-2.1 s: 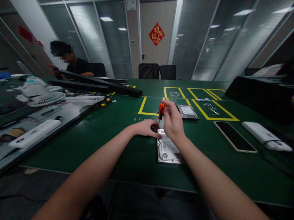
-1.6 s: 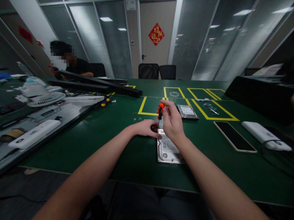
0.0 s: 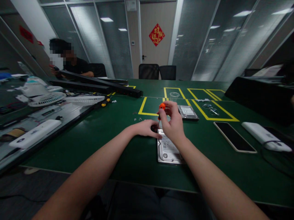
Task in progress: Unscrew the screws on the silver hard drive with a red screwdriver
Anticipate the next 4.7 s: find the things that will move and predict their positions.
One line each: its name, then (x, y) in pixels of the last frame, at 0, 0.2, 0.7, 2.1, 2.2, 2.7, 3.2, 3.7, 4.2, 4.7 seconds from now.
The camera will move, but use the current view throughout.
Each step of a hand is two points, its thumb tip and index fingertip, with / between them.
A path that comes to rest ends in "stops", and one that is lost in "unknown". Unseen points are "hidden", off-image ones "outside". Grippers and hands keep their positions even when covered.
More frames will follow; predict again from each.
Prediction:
right hand: (161, 110)/(162, 104) (160, 110)/(163, 105) (160, 111)/(164, 105) (165, 109)/(160, 102) (165, 109)/(161, 103) (163, 109)/(162, 104) (162, 110)/(162, 104) (161, 111)/(164, 105) (161, 111)/(162, 103) (167, 110)/(160, 102)

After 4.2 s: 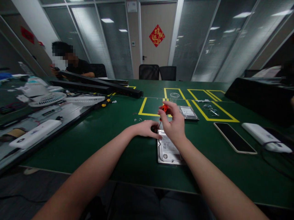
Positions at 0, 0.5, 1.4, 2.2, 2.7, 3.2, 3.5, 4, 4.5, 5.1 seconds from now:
right hand: (161, 111)/(162, 103) (167, 110)/(160, 102) (167, 110)/(162, 104) (164, 110)/(162, 104) (164, 110)/(163, 105) (162, 111)/(163, 106) (161, 111)/(162, 105) (164, 110)/(161, 105) stops

